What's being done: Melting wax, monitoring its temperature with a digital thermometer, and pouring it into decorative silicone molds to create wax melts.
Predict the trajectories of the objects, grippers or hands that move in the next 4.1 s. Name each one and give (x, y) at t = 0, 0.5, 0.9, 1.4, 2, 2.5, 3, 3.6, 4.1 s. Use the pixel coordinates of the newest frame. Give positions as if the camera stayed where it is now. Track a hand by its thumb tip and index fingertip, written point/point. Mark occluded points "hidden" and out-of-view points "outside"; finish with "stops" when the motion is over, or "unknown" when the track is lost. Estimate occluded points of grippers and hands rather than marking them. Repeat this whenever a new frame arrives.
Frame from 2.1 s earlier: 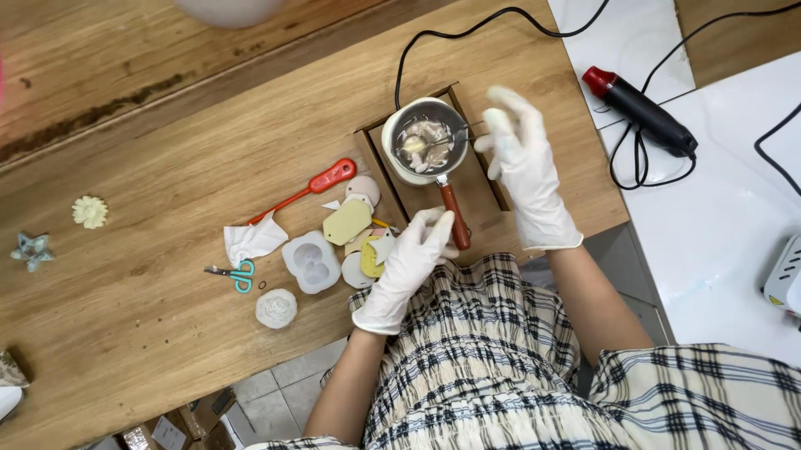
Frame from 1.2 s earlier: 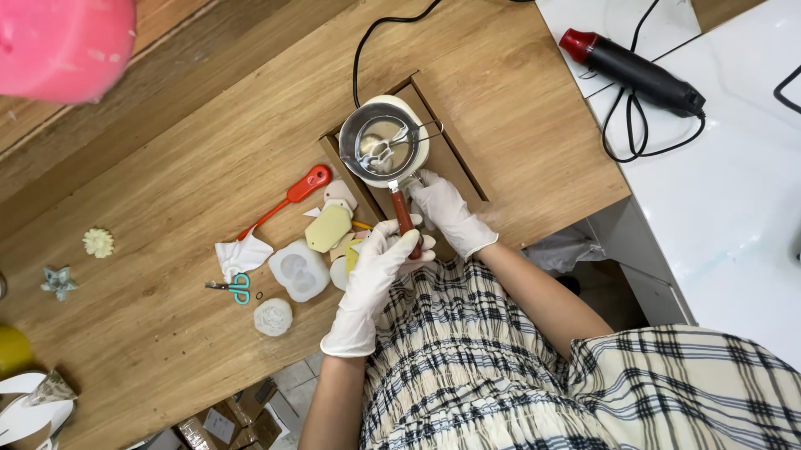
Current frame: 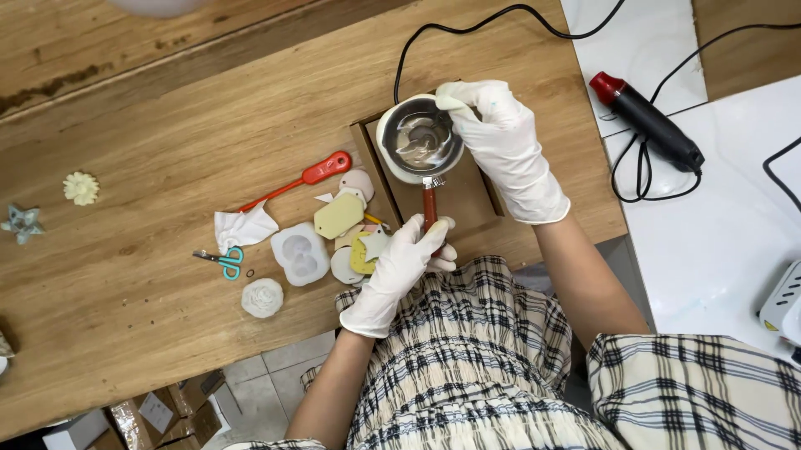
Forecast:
metal spoon with wire handle: (432, 122) (415, 148) (432, 134) (429, 125) (418, 134) (426, 127) (430, 145) (436, 133) (434, 136)
right hand: (443, 107)/(448, 96) (421, 136)/(409, 114) (445, 134)/(439, 123) (434, 134)/(427, 120) (430, 129)/(423, 126) (438, 127)/(430, 121) (434, 144)/(430, 135) (434, 131)/(430, 119) (435, 137)/(430, 124)

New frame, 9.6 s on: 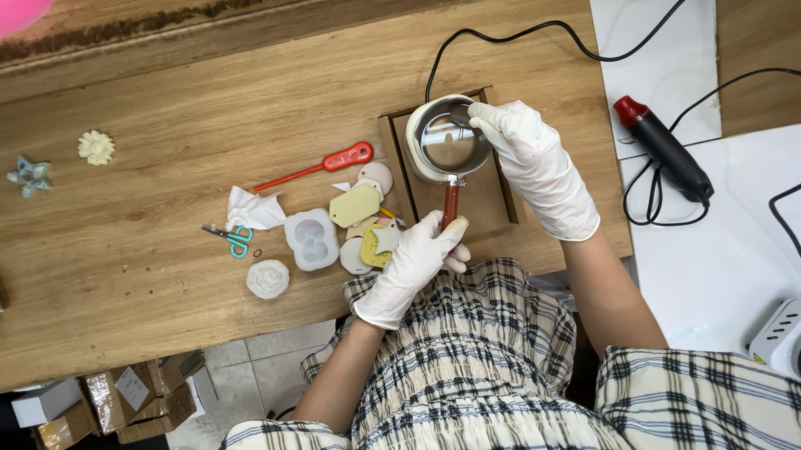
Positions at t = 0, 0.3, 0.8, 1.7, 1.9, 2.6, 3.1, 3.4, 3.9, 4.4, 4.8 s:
metal spoon with wire handle: (462, 117) (463, 118) (462, 117) (457, 116) (454, 123) (469, 125) (474, 147) stops
left hand: (462, 220)/(459, 233) (462, 220)/(459, 233) (462, 220)/(459, 233) (462, 219)/(458, 232) (462, 219)/(459, 232) (460, 217)/(458, 230) (462, 216)/(459, 228) (462, 216)/(460, 229) (462, 217)/(460, 229) (458, 219)/(459, 223) (445, 220)/(449, 214)
right hand: (476, 126)/(474, 107) (476, 126)/(475, 107) (475, 126)/(474, 108) (469, 126)/(465, 111) (469, 126)/(465, 114) (494, 127)/(484, 116) (512, 150)/(520, 131) (497, 151)/(505, 129) (537, 144)/(527, 136) (457, 184)/(456, 187) (454, 183)/(469, 187)

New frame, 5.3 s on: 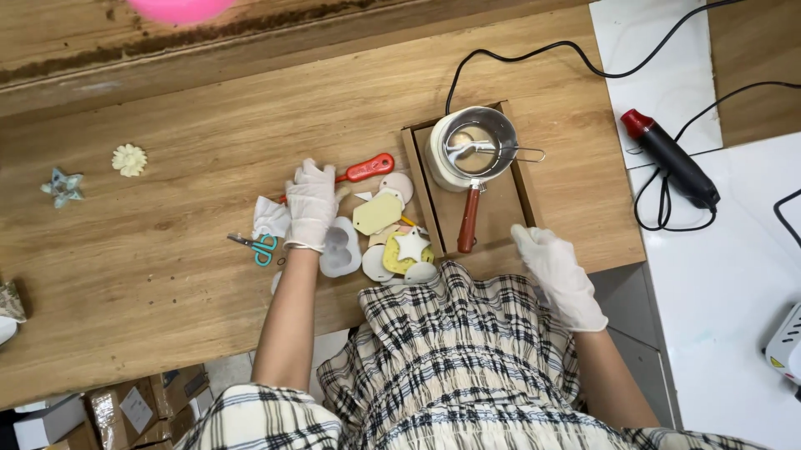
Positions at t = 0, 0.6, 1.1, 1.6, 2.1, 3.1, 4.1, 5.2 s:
orange digital probe thermometer: (368, 167) (460, 225) (654, 177) (573, 147) (577, 145) (585, 188) (708, 254) (632, 243)
thin orange probe cover: (338, 179) (404, 249) (345, 217) (362, 198) (366, 196) (340, 193) stops
crumpled white tissue: (269, 217) (269, 217) (269, 217) (269, 217) (269, 217) (223, 228) (545, 295) (476, 311)
left hand: (343, 187)/(326, 166) (397, 251)/(396, 231) (349, 225)/(346, 211) (350, 209)/(356, 194) (348, 210)/(356, 194) (233, 231)/(208, 218) (504, 259)/(525, 252) (487, 294)/(490, 266)
right hand: (515, 229)/(520, 246) (494, 225)/(476, 198) (693, 137)/(640, 158) (581, 111)/(555, 137) (585, 110)/(558, 137) (604, 147)/(581, 160) (748, 205)/(723, 205) (682, 192)/(660, 202)

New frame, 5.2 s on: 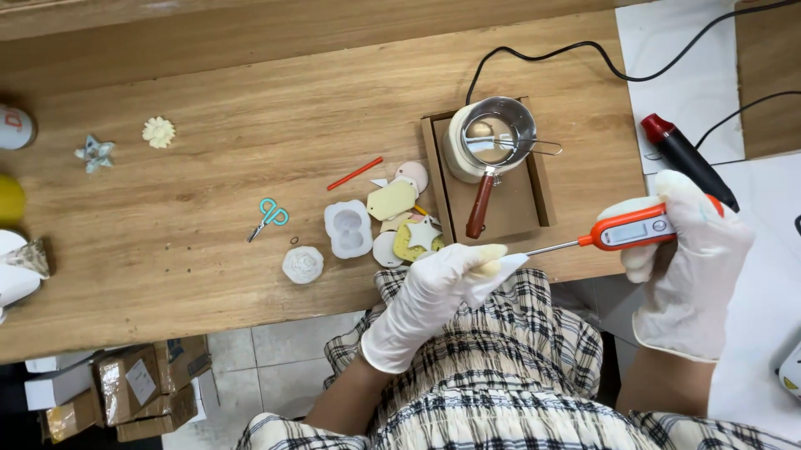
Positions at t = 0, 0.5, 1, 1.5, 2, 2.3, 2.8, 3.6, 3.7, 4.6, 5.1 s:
metal spoon with wire handle: (518, 144) (518, 144) (518, 144) (518, 144) (518, 144) (518, 144) (518, 144) (518, 144) (518, 144) (514, 142) (487, 140)
orange digital probe thermometer: (645, 226) (677, 207) (718, 211) (673, 206) (668, 213) (581, 245) (573, 307) (400, 159) (381, 131) (392, 117) (392, 117)
thin orange probe cover: (354, 174) (354, 174) (364, 151) (429, 214) (438, 232) (494, 267) (508, 337) (311, 223) (307, 197) (345, 148) (345, 148)
crumpled white tissue: (498, 273) (308, 181) (291, 182) stops
left hand: (495, 280)/(500, 251) (307, 172)/(297, 160) (359, 171)/(347, 156) (408, 224)/(414, 206) (414, 231)/(422, 212) (469, 265)/(471, 249) (504, 334)/(513, 356) (380, 180)/(380, 163) (365, 153)/(362, 140) (328, 225)/(311, 217) (345, 238)/(327, 236)
right hand: (693, 183)/(670, 193) (738, 175)/(705, 178) (772, 183)/(735, 193) (747, 184)/(701, 198) (728, 173)/(690, 188) (597, 200)/(580, 217) (576, 273)/(560, 277) (571, 198)/(549, 182) (595, 191)/(578, 176) (553, 129)/(541, 143) (508, 128)/(498, 141)

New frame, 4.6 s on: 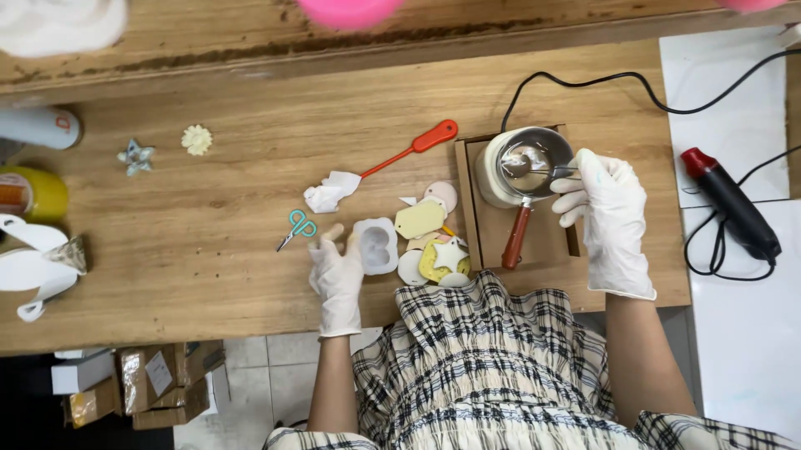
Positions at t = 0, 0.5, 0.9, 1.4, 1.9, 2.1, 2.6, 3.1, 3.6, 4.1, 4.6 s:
metal spoon with wire handle: (551, 167) (525, 166) (540, 160) (551, 162) (554, 172) (555, 168) (494, 188) (504, 184) (559, 158) (548, 159) (498, 192)
translucent white rectangular silicone mold: (376, 245) (374, 245) (376, 247) (360, 229) (441, 225) (463, 210) (474, 207) (472, 207) (470, 210) stops
left hand: (351, 232)/(335, 223) (365, 244)/(347, 241) (357, 241)/(347, 243) (336, 227)/(332, 221) (375, 169)/(423, 162) (400, 165)/(435, 155) (414, 164)/(435, 163) (413, 166)/(434, 164) (401, 171)/(423, 163) (398, 173)/(417, 166) (403, 173)/(421, 170)
right hand: (589, 153)/(574, 166) (543, 151)/(530, 162) (563, 149)/(545, 159) (592, 150)/(567, 162) (605, 148)/(572, 161) (609, 142)/(567, 155) (514, 199)/(502, 188) (534, 199)/(517, 187) (591, 144)/(566, 150) (588, 144)/(565, 153) (545, 172)/(516, 180)

